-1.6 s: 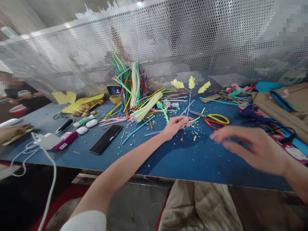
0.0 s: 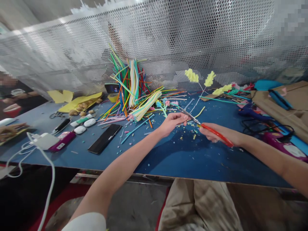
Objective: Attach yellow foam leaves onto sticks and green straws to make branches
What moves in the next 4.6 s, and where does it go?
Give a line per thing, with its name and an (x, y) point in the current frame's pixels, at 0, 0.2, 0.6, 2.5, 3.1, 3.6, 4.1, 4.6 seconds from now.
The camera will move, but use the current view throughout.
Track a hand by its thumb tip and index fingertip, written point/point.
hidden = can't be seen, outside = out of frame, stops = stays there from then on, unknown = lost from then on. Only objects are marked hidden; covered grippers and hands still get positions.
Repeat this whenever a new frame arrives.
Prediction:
wire branch with yellow leaves: (204, 90) (204, 91) (203, 91) (192, 98) (190, 105) (191, 106) (191, 106) (192, 95)
red and yellow scissors: (202, 126) (201, 126) (199, 126) hidden (196, 120) (221, 104) (227, 112) (227, 112)
left hand: (189, 117)/(189, 121) (188, 116)/(186, 123) (187, 116)/(187, 122) (185, 118)/(185, 123) (177, 112)/(177, 115) (175, 115)/(176, 110) (181, 120)/(182, 117) (190, 122)/(190, 121)

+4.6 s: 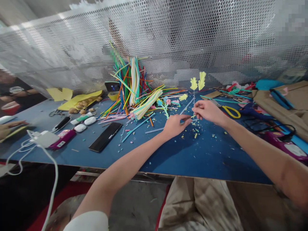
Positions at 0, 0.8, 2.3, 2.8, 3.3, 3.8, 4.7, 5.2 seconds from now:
wire branch with yellow leaves: (194, 94) (207, 100) (193, 107) (195, 105) (195, 104) (195, 106) (193, 113) (192, 121)
left hand: (192, 121)/(192, 120) (195, 126)/(192, 129) (191, 119)/(191, 117) (186, 115)/(185, 107) (186, 114)/(184, 110) (188, 117)/(189, 114) (150, 90)/(150, 91) unknown
right hand: (193, 111)/(195, 112) (202, 107)/(200, 107) (195, 116)/(193, 117) (199, 112)/(197, 113) (202, 109)/(199, 107) (201, 110)/(199, 112) (198, 116)/(200, 119) (195, 122)/(200, 126)

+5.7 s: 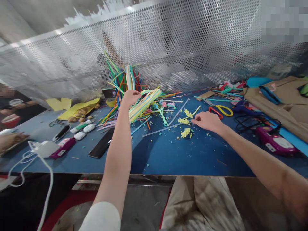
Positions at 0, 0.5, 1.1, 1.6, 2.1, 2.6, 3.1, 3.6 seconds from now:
bundle of pastel pipe cleaners: (146, 106) (147, 105) (167, 98) (173, 100) (171, 103) stops
right hand: (192, 121)/(198, 125) (192, 121)/(196, 124) (201, 104)/(205, 95) (207, 100)/(206, 98) (204, 101)/(203, 100) (203, 104)/(201, 103) (198, 108)/(199, 106) (197, 108)/(197, 109)

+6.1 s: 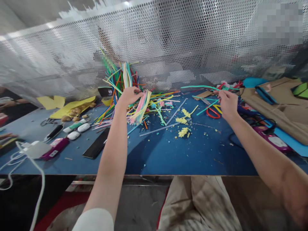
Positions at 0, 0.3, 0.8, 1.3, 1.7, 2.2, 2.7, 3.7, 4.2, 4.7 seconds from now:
wire branch with yellow leaves: (184, 122) (184, 122) (183, 122) (174, 115) (178, 119) (179, 122) (178, 124) (180, 130) (178, 126) (177, 126)
green pipe cleaner: (205, 87) (217, 62) (214, 70) (224, 91) (227, 106) (239, 115) (198, 84) (197, 104) stops
dark blue glue gun: (243, 110) (243, 110) (243, 110) (243, 110) (243, 110) (243, 110) (243, 110) (242, 103) (238, 97) (222, 104)
left hand: (145, 96)/(142, 94) (180, 112)/(180, 110) (185, 121)/(186, 120) (176, 115)/(178, 115) (180, 119)/(182, 116) (182, 120)/(182, 120) (182, 125)/(182, 124) (182, 130)/(183, 129) (179, 126)/(180, 125) (178, 126)/(180, 124)
right hand: (220, 92)/(215, 96) (219, 92)/(216, 96) (206, 97)/(204, 97) (200, 102)/(200, 99) (189, 113)/(188, 113) (187, 118)/(184, 119) (189, 113)/(191, 117) (233, 104)/(239, 100) (231, 103)/(249, 94) unknown

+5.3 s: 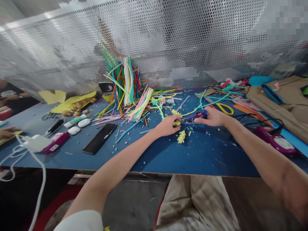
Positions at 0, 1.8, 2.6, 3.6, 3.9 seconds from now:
green pipe cleaner: (201, 100) (201, 100) (201, 85) (193, 104) (193, 103)
dark blue glue gun: (198, 116) (243, 104) stops
right hand: (195, 121)/(205, 123) (221, 99)/(225, 98) (194, 110)/(196, 110) (185, 118)/(185, 120) (184, 118)/(184, 120)

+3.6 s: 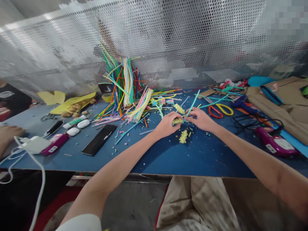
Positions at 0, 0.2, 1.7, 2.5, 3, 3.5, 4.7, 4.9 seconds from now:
green pipe cleaner: (193, 105) (193, 104) (206, 81) (213, 93) (226, 94) (213, 92) (215, 88) (224, 87)

